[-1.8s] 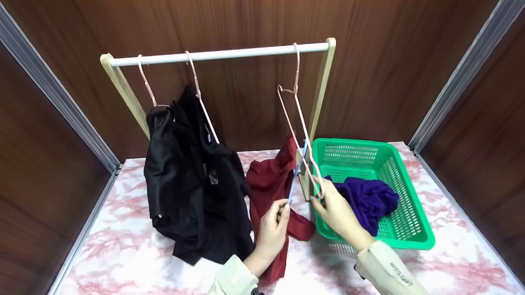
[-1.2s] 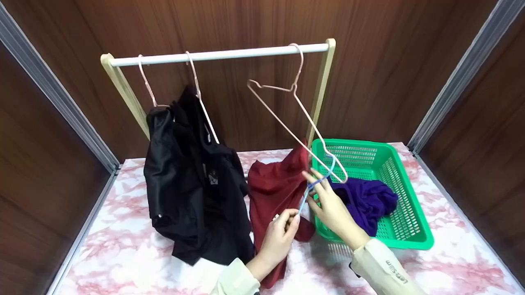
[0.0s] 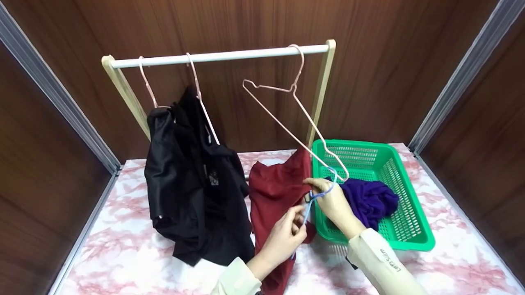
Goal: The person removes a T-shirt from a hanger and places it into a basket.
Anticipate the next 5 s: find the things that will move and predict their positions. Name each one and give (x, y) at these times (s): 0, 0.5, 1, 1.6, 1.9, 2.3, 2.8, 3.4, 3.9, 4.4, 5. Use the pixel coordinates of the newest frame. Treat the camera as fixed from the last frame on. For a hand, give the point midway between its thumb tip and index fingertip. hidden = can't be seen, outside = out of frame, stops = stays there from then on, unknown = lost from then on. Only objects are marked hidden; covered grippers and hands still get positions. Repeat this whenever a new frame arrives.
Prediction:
dark red T-shirt: (277, 193) (275, 193) (278, 189) (284, 189) (286, 193) (294, 201) (295, 205) stops
blue hanger: (312, 199) (306, 199) (299, 198) (302, 203) (292, 199) (279, 200) (285, 203) (283, 201) (285, 203) stops
left hand: (309, 215) (311, 199) (304, 198) (305, 203) (299, 202) (287, 200) (289, 204) (283, 202) (288, 204) (289, 207) (286, 204)
right hand: (313, 182) (309, 185) (307, 183) (325, 160) (339, 154) (350, 156) (358, 162) (346, 168) (336, 171) (338, 169) (345, 172)

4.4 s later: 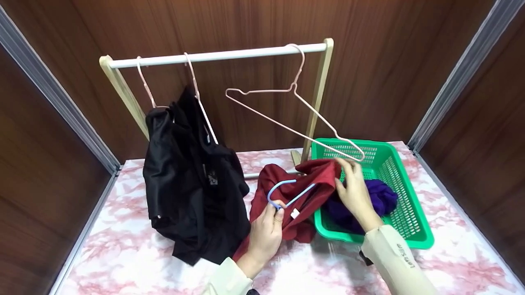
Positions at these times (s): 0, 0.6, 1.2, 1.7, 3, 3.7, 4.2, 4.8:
dark red T-shirt: (294, 206) (293, 206) (294, 208) (294, 208) (286, 217) (282, 217) (279, 221) (282, 226)
blue hanger: (286, 204) (286, 204) (284, 200) (283, 200) (282, 190) (269, 182) (258, 165) (249, 160)
left hand: (289, 205) (285, 203) (281, 198) (278, 198) (282, 204) (269, 197) (271, 186) (271, 180)
right hand: (337, 168) (344, 170) (357, 171) (358, 177) (315, 185) (304, 193) (290, 202) (284, 213)

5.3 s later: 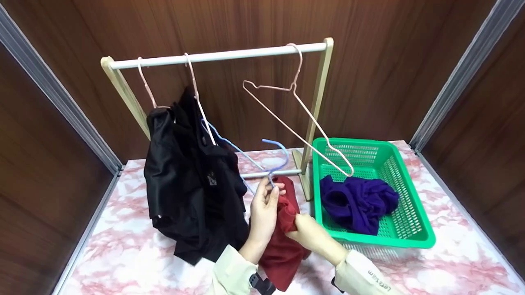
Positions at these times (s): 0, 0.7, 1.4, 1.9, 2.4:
dark red T-shirt: (283, 231) (285, 233) (291, 230) (304, 222) hidden
blue hanger: (254, 166) (255, 160) (253, 148) (249, 149) hidden
left hand: (281, 180) (286, 181) (270, 156) (269, 154) unknown
right hand: (293, 226) (298, 228) (308, 223) (334, 198) unknown

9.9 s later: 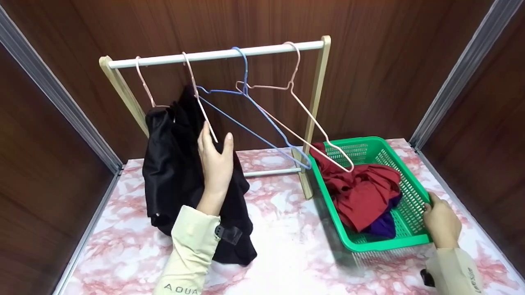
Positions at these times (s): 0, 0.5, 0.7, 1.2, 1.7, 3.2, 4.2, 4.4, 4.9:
black printed T-shirt: (205, 182) (228, 183) (227, 184) (227, 184) (228, 181) (236, 179) (229, 185) (228, 188) (231, 192)
pink hanger: (200, 104) (202, 104) (200, 104) (199, 103) (200, 103) (212, 112) (248, 154) (251, 162) (253, 179)
left hand: (221, 125) (219, 129) (220, 130) (221, 131) (221, 132) (236, 145) (264, 180) (266, 187) (270, 202)
right hand: (431, 196) (431, 195) (431, 195) (431, 196) (431, 195) (430, 195) (431, 196) (431, 191) (378, 174)

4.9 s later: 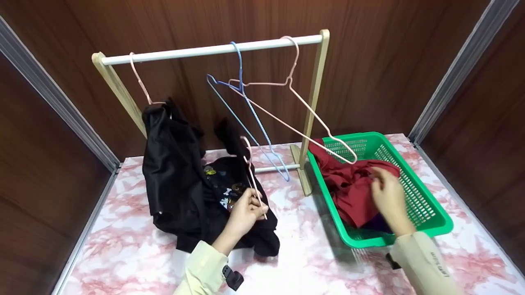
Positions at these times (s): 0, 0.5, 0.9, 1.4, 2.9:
black printed T-shirt: (230, 190) (238, 192) (243, 193) (250, 196) (256, 187)
pink hanger: (252, 176) (264, 186) (274, 195) (292, 209) (278, 194)
left hand: (269, 200) (272, 215) (273, 228) (282, 239) (278, 198)
right hand: (377, 170) (322, 182) (302, 179) (301, 180) (329, 152)

